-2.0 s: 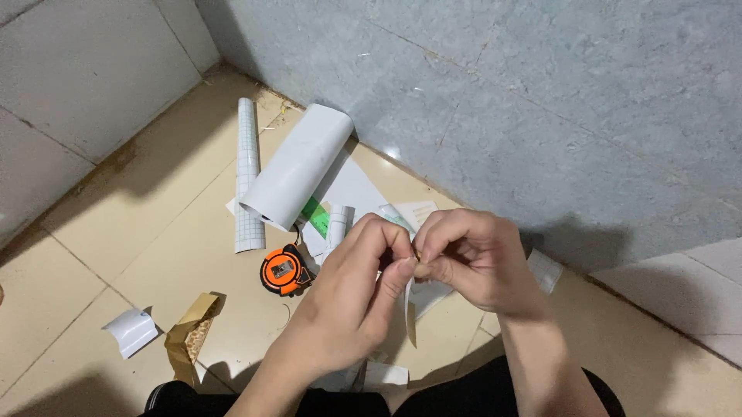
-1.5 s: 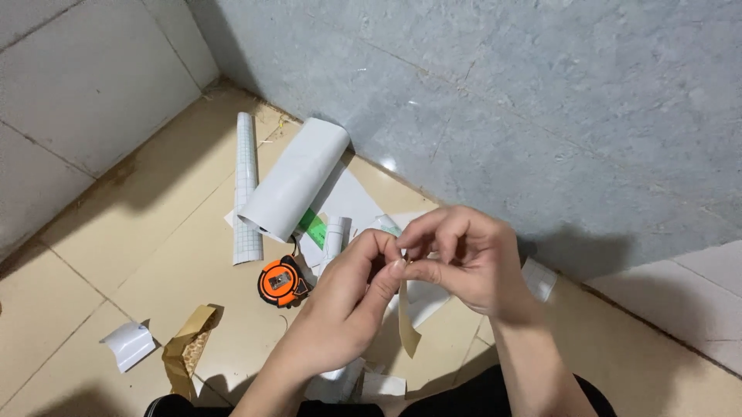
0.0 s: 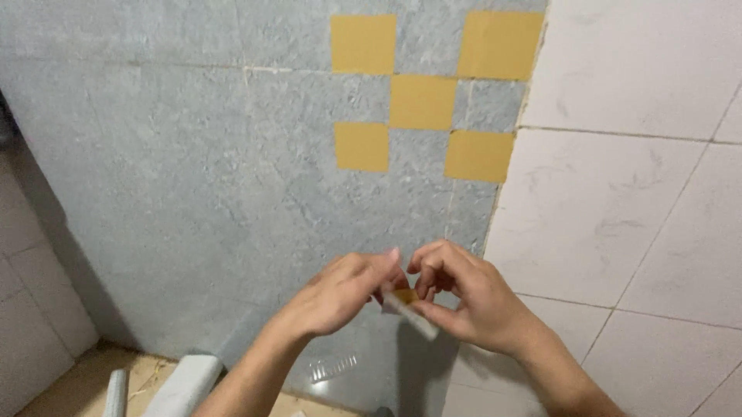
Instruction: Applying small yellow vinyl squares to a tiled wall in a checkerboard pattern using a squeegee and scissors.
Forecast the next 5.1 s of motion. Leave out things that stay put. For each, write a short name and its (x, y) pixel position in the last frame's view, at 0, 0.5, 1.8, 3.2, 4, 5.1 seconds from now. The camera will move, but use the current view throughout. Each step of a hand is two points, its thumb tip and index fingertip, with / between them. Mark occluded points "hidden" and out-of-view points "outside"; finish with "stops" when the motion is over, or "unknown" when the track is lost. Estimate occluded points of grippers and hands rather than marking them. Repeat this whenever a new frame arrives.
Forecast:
yellow vinyl square with backing paper: (407, 310) (425, 306) (429, 241) (417, 210) (410, 206) (415, 202)
left hand: (395, 261)/(392, 305) (414, 286)/(423, 271) (420, 231)/(412, 231) (413, 209)/(394, 209) (391, 193)/(389, 203) (393, 190)/(391, 202)
right hand: (415, 309)/(426, 289) (442, 278)/(448, 253) (426, 224)/(423, 223) (425, 210)/(425, 206) (423, 206)/(425, 213) (433, 194)/(433, 216)

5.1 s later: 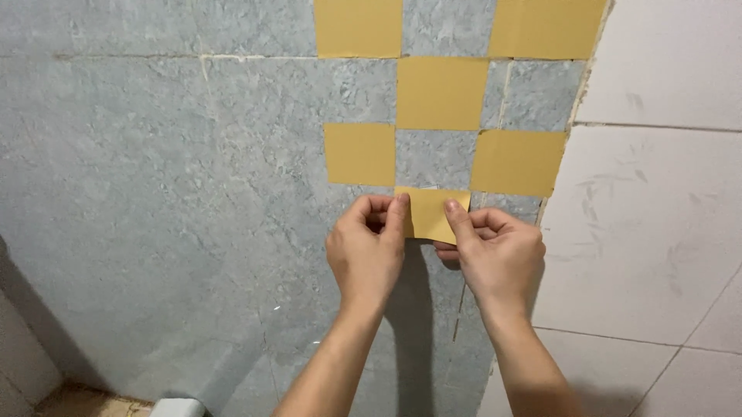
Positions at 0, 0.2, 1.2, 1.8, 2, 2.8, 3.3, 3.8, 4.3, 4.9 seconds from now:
left hand: (404, 200)/(402, 214) (403, 202)/(401, 215) (404, 203)/(387, 232) (399, 225)/(378, 258) (399, 229)/(377, 261) (397, 230)/(380, 261) (394, 232)/(382, 256) (400, 212)/(386, 215) (404, 203)/(401, 206) (404, 202)/(403, 209)

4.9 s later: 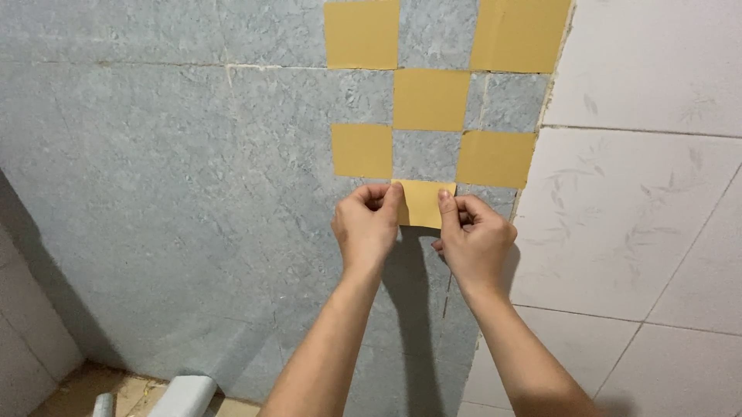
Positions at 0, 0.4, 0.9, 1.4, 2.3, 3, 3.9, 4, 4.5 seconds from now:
yellow vinyl square with backing paper: (422, 204) (422, 202) (423, 202) (423, 202) (417, 204) (423, 203) (413, 201) (410, 199) (408, 193)
left hand: (395, 189)/(394, 196) (396, 189)/(395, 196) (397, 188)/(395, 196) (399, 189)/(396, 198) (384, 210)/(374, 186) (416, 234)/(404, 188) (416, 255)/(407, 198) (416, 253)/(406, 192) (392, 251)/(404, 208)
right hand: (447, 191)/(441, 215) (448, 190)/(441, 214) (448, 191)/(442, 216) (449, 193)/(444, 217) (447, 229)/(461, 235) (437, 218)/(444, 215) (433, 207)/(425, 174) (429, 211)/(421, 179) (443, 196)/(436, 176)

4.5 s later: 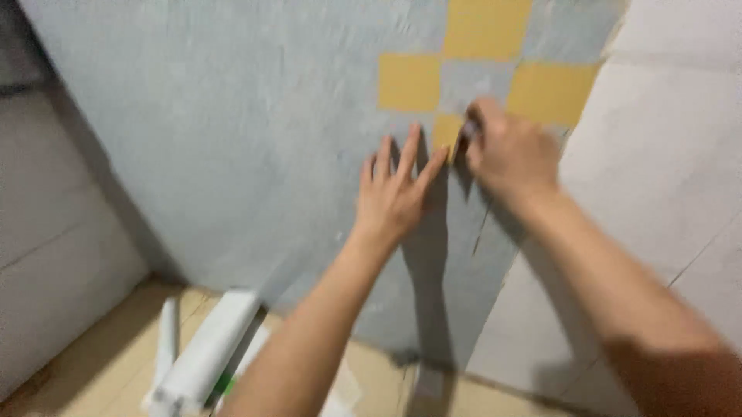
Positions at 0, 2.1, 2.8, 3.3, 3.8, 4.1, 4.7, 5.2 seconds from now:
yellow vinyl square with backing paper: (448, 137) (451, 158) (444, 152) (450, 159) (444, 161) (444, 159) (432, 160) (433, 161)
white slotted plastic squeegee: (339, 394) (291, 380) (300, 200) (385, 146) (384, 144) (396, 147) (379, 148) (374, 143)
left hand: (426, 196)/(443, 150) (335, 401)/(321, 388) (316, 231)/(292, 206) (388, 169)/(378, 169) (386, 169)/(372, 168) (397, 172)/(385, 171) (383, 173)/(365, 170) (378, 170)/(363, 168)
right hand: (483, 140)/(479, 119) (437, 221)/(435, 160) (451, 211)/(436, 155) (459, 201)/(455, 172) (459, 194)/(477, 165) (455, 203)/(455, 172) (460, 202)/(452, 167) (459, 201)/(453, 165)

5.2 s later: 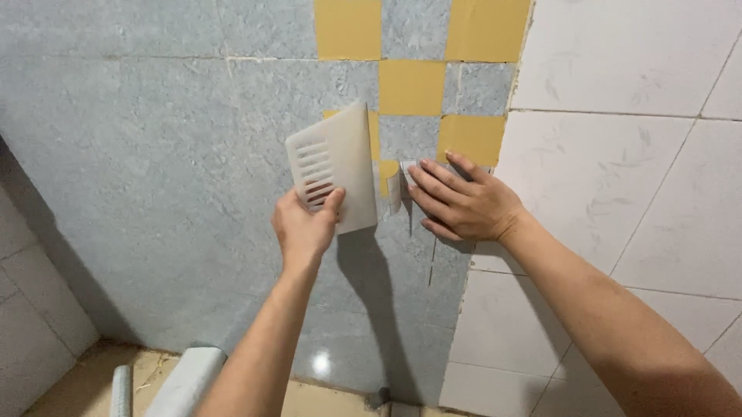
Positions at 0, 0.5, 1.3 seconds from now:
white slotted plastic squeegee: (335, 170) (349, 176) (339, 164)

